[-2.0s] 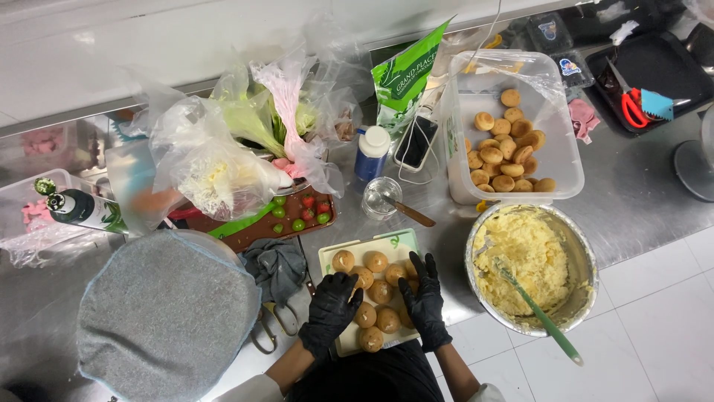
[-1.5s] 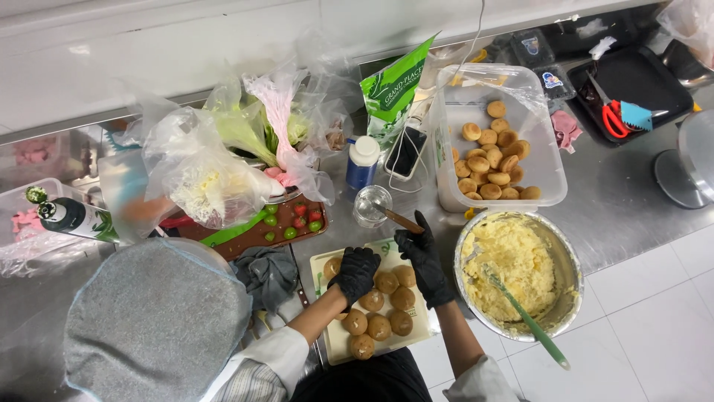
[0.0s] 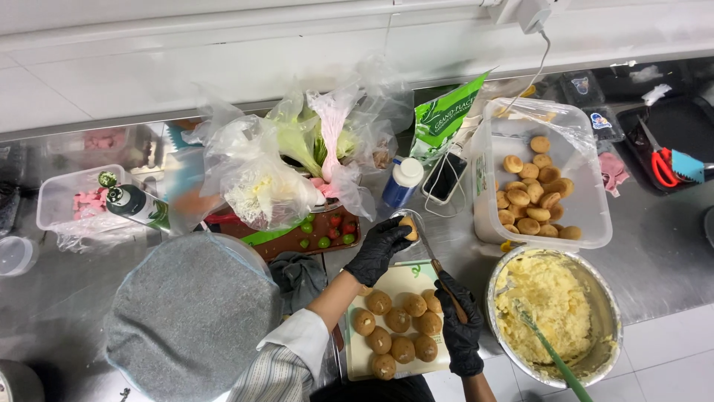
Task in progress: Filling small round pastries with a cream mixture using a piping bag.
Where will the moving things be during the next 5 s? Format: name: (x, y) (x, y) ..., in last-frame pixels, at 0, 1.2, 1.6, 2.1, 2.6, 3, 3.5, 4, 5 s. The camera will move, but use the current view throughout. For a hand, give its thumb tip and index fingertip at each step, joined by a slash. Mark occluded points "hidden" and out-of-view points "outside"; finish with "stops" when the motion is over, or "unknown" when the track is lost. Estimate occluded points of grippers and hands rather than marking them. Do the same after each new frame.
wooden-handled metal spatula: (440, 271) (445, 258) (445, 260) (447, 264) (445, 263) (443, 266) (430, 268) (440, 258) (441, 256)
round golden pastry: (408, 229) (388, 277) (387, 284) stops
round golden pastry: (378, 301) (378, 301) (378, 301) (383, 303) (387, 305) (400, 234) (403, 227) (393, 238) (406, 282)
left hand: (404, 229)/(406, 221) (384, 292)/(393, 267) (377, 291)/(392, 277) (376, 315)/(381, 308) (385, 317)/(384, 291) (394, 236)/(397, 229) (397, 227)/(405, 223) (394, 248)/(391, 230) (385, 297)/(401, 268)
right hand: (443, 297)/(445, 278) (471, 277)/(461, 267) (470, 277)/(460, 266) (473, 281)/(461, 270) (475, 285)/(464, 273) (463, 296)/(458, 277) (435, 304)/(437, 289) (458, 286)/(455, 267) (461, 272)/(450, 256)

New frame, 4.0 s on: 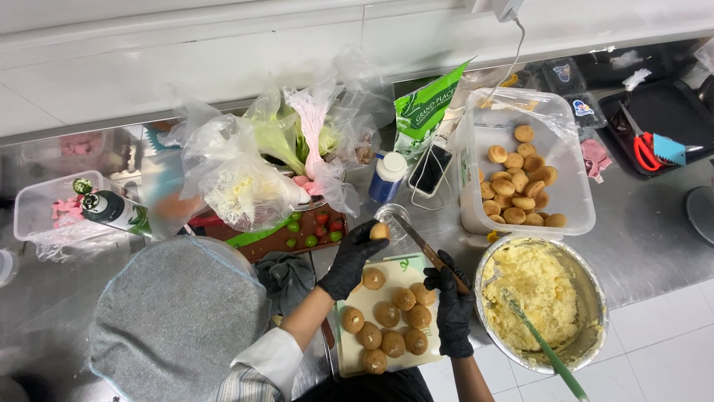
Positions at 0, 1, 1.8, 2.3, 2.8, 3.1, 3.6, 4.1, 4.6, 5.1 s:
wooden-handled metal spatula: (427, 250) (428, 248) (428, 248) (426, 244) (429, 243) (431, 245) (427, 272) (416, 265) (424, 251) (444, 243)
round golden pastry: (379, 232) (396, 275) (399, 277) (391, 273) stops
round golden pastry: (403, 298) (403, 298) (403, 298) (403, 286) (404, 274) (404, 267) (384, 227) (383, 223) (384, 235) (412, 271)
left hand: (381, 242)/(378, 225) (375, 291)/(390, 261) (393, 294)/(408, 268) (405, 306)/(414, 283) (413, 303)/(412, 295) (409, 276)/(404, 261) (371, 227)/(380, 225) (372, 225)/(382, 223) (374, 236)/(380, 228) (410, 281)/(417, 256)
right hand: (445, 277)/(442, 258) (448, 263)/(437, 247) (449, 263)/(437, 248) (453, 263)/(440, 249) (462, 267)/(449, 253) (464, 266)/(451, 252) (441, 297)/(438, 274) (426, 300)/(426, 281) (445, 284)/(441, 262) (478, 266)/(464, 251)

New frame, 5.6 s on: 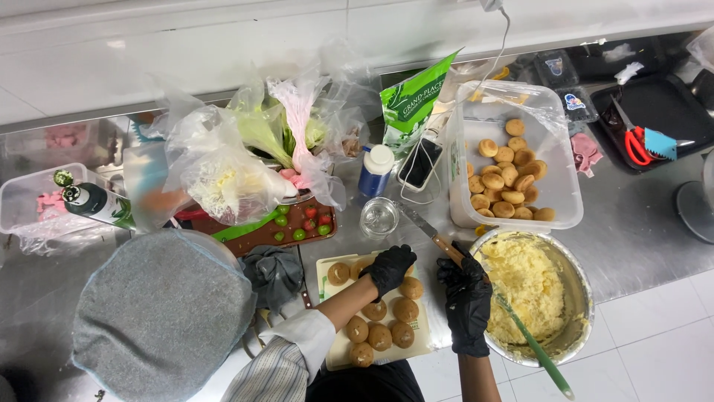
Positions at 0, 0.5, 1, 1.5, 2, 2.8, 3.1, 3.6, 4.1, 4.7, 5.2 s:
wooden-handled metal spatula: (438, 239) (406, 222) (405, 222) (405, 222) (405, 222) (405, 222) (405, 222) (405, 222) (405, 222) (405, 222) (408, 237)
cream and green plastic tray: (374, 309) (374, 309) (374, 309) (374, 309) (374, 309) (374, 309) (374, 309) (374, 309) (368, 301) (354, 305) (353, 308)
round golden pastry: (338, 274) (338, 274) (337, 266) (338, 266) (336, 267) (332, 267) (329, 266) (327, 265) (309, 274) stops
round golden pastry: (384, 265) (384, 265) (379, 260) hidden hidden (362, 260) (349, 268) stops
round golden pastry: (408, 266) (402, 262) hidden hidden hidden hidden (395, 257) (392, 255) (376, 267) stops
round golden pastry: (341, 307) (341, 307) (341, 307) (341, 307) (341, 307) (341, 307) (341, 307) (341, 307) (341, 307) (322, 298) (366, 230)
left hand: (400, 269)/(412, 261) (379, 278)/(389, 251) (333, 288)/(338, 250) (339, 282)/(339, 252) (338, 285)/(339, 254) (338, 286)/(340, 248) (337, 286)/(341, 248) (338, 284)/(340, 247) (330, 320)/(330, 287) (328, 313)/(322, 280) (360, 233)/(364, 223)
right hand: (472, 261)/(458, 248) (418, 226)/(411, 217) (380, 270)/(385, 246) (367, 275)/(358, 249) (370, 277)/(354, 249) (384, 277)/(373, 241) (405, 272)/(404, 241) (402, 268)/(410, 249) (427, 297)/(420, 289) (417, 255)/(425, 229) (417, 254)/(417, 235)

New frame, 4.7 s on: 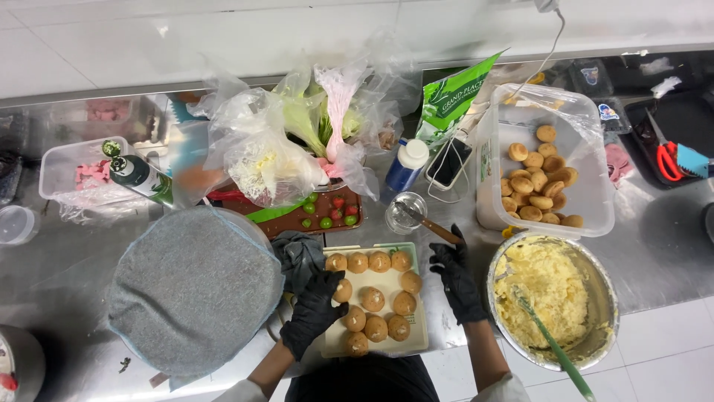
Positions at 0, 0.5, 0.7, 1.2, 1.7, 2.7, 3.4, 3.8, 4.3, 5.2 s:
wooden-handled metal spatula: (430, 224) (433, 237) (433, 247) (426, 257) (429, 256) (456, 248) (450, 249) (442, 242) (439, 237) (440, 236)
round golden pastry: (341, 290) (391, 227) (393, 221) (401, 218) (404, 209) (418, 232) (434, 221) (334, 281) (335, 288) (334, 287)
left hand: (346, 306)/(343, 273) (385, 229)/(389, 220) (390, 221)/(394, 214) (398, 219)/(399, 213) (407, 222)/(403, 199) (414, 246)/(423, 219) (427, 236)/(435, 207) (342, 295)/(331, 272) (342, 301)/(328, 274) (312, 288)/(303, 266)
right hand: (440, 256)/(449, 231) (442, 254)/(442, 236) (442, 275)/(446, 253) (431, 291)/(431, 270) (432, 284)/(431, 262) (477, 271)/(471, 255) (468, 266)/(459, 251) (467, 260)/(457, 247) (465, 256)/(455, 242) (466, 255)/(456, 241)

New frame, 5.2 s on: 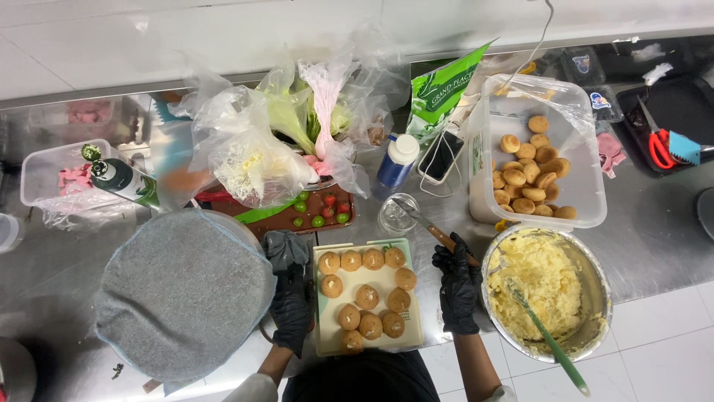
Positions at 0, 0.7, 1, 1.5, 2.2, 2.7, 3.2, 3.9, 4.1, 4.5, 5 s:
wooden-handled metal spatula: (436, 232) (437, 234) (438, 235) (440, 237) (448, 242) (452, 247) (447, 247) (439, 250) (447, 247) (447, 255) (462, 249)
round golden pastry: (366, 297) (366, 297) (366, 297) (366, 297) (387, 277) (403, 213) (405, 211) (407, 199) (411, 214) (401, 205) (385, 256)
left hand: (308, 287)/(299, 265) (343, 295)/(321, 279) (340, 295)/(321, 278) (349, 294)/(330, 272) (391, 290)/(384, 267) (395, 212)/(398, 210) (395, 210)/(401, 207) (409, 211)/(401, 189) (413, 227)/(407, 198) (404, 220)/(400, 190) (384, 271)/(388, 242)
right hand: (462, 251)/(452, 237) (465, 253)/(455, 239) (466, 254)/(456, 239) (469, 256)/(459, 243) (479, 263)/(467, 251) (482, 273)/(471, 261) (473, 271)/(463, 262) (462, 275)/(455, 260) (469, 271)/(461, 258) (475, 279)/(466, 267) (492, 276)/(483, 265)

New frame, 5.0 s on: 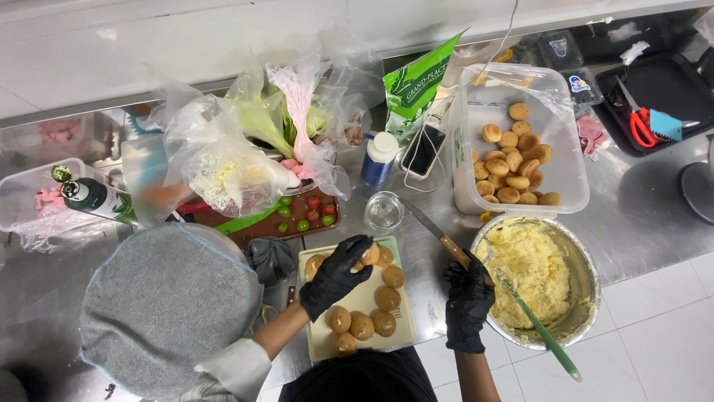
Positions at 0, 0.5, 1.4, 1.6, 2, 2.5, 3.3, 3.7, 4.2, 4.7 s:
wooden-handled metal spatula: (446, 241) (428, 240) (425, 240) (430, 239) stops
round golden pastry: (369, 255) (343, 285) stops
round golden pastry: (387, 298) (387, 298) (393, 291) (394, 289) (376, 215) (382, 209) (385, 238) (367, 285) (366, 282) hidden
left hand: (370, 269)/(371, 240) (344, 299)/(344, 273) (400, 309)/(392, 291) (400, 299)/(389, 277) (367, 219)/(371, 212) (373, 214)/(377, 203) (382, 244)/(383, 227) (371, 300)/(373, 270) (369, 295)/(369, 270) (390, 292)/(393, 269)
right hand: (477, 266)/(469, 255) (461, 262)/(448, 252) (458, 262)/(445, 252) (462, 261)/(451, 252) (468, 262)/(459, 257) (462, 264)/(452, 254) (459, 263)/(449, 252) (464, 262)/(455, 254) stops

